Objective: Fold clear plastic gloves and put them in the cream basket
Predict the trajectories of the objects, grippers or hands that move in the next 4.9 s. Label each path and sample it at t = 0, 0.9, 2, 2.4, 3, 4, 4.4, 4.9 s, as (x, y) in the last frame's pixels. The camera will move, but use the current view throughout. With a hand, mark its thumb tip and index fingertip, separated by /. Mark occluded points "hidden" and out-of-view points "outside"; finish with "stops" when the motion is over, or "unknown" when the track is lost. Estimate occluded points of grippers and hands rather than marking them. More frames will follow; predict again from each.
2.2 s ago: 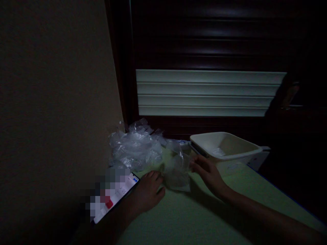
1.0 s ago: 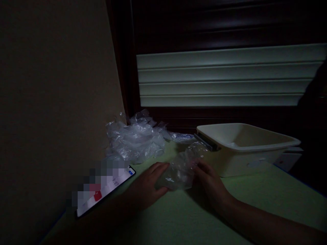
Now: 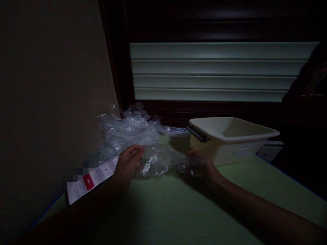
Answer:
clear plastic glove: (162, 161) (168, 202) (166, 197) (175, 196) (170, 196) (177, 190) (177, 192) (174, 187)
left hand: (146, 148)/(143, 151) (164, 167)/(155, 184) (153, 148)/(149, 167) (162, 169)/(158, 159) (153, 154)/(151, 160) (156, 168)/(162, 160) (162, 186)/(165, 168) (153, 182)/(157, 165)
right hand: (187, 155)/(189, 164) (175, 168)/(172, 172) (174, 167)/(175, 151) (181, 151)/(180, 154) (176, 163)/(177, 157) (186, 160)/(176, 153) (173, 180)/(168, 163) (178, 167)/(178, 157)

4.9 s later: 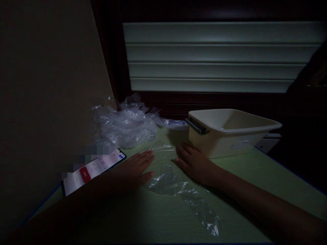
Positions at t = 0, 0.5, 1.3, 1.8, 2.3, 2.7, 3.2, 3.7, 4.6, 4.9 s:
left hand: (151, 174)/(155, 158) (154, 172)/(156, 157) (154, 171)/(155, 157) (153, 169)/(153, 156) (153, 170)/(153, 156) (154, 170)/(154, 156) (150, 168)/(154, 164) (153, 170)/(154, 160) (157, 173)/(150, 154) (155, 170)/(152, 150)
right hand: (175, 159)/(175, 149) (171, 172)/(167, 169) (170, 197)/(187, 205) (176, 163)/(172, 156) (176, 162)/(173, 163) (174, 167)/(175, 172) (164, 201)/(166, 204) (168, 183)/(156, 171) (175, 175)/(174, 156) (171, 174)/(165, 154)

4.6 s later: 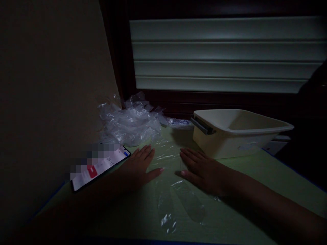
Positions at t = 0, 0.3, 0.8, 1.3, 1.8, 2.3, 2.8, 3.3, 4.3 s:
left hand: (161, 171)/(154, 152) (160, 168)/(156, 148) (157, 176)/(162, 159) (158, 179)/(160, 179) (156, 175)/(161, 181) (158, 188)/(162, 188) (163, 185)/(162, 189) (164, 186)/(167, 188) (162, 181)/(166, 178)
right hand: (180, 174)/(179, 155) (176, 172)/(170, 153) (179, 182)/(171, 167) (179, 201)/(172, 203) (178, 194)/(172, 200) (176, 180)/(176, 184) (175, 182)/(173, 185) (177, 179)/(171, 178) (177, 176)/(175, 181)

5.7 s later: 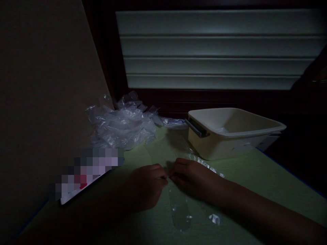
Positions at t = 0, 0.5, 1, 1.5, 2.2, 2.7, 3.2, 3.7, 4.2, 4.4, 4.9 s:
left hand: (160, 184)/(165, 190) (159, 192)/(163, 195) (162, 192)/(162, 196) (162, 193)/(163, 200) (160, 199)/(170, 198) (162, 196)/(166, 196) (169, 196)/(165, 200) (170, 200)/(166, 201) (170, 200)/(163, 204) (172, 209)/(165, 204) (174, 210)/(164, 202)
right hand: (174, 177)/(172, 181) (199, 233)/(179, 200) (193, 205)/(181, 208) (183, 178)/(184, 187) (181, 172)/(174, 158) (178, 185)/(175, 188) (183, 183)/(177, 186) (183, 184)/(176, 187) (186, 216)/(186, 232) (186, 210)/(185, 223) (190, 210)/(188, 220)

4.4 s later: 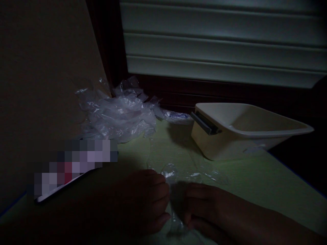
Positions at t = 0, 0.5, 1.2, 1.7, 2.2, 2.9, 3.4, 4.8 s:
left hand: (169, 215)/(161, 208) (171, 216)/(160, 206) (171, 206)/(160, 206) (173, 211)/(162, 205) (172, 211)/(161, 203) (170, 211)/(161, 204) (169, 208)/(159, 204) (170, 212)/(164, 208)
right hand: (187, 221)/(185, 238) (192, 221)/(189, 236) (190, 217)/(181, 220) (186, 190)/(176, 195) (188, 185)/(182, 188) (195, 180)/(193, 189) (186, 188)/(182, 190) (179, 184)/(170, 173)

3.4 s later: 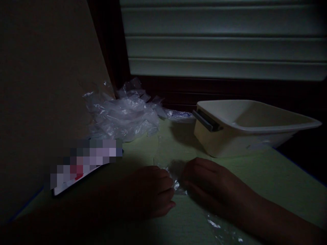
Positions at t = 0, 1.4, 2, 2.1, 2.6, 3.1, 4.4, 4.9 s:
left hand: (173, 202)/(163, 198) (174, 205)/(168, 202) (175, 217)/(167, 211) (175, 218)/(167, 212) unknown
right hand: (189, 183)/(185, 185) (182, 180)/(173, 169) (199, 214)/(199, 224) (199, 210)/(199, 222) (196, 197)/(190, 200) (196, 198)/(188, 202) (185, 197)/(184, 196) (193, 199)/(183, 198)

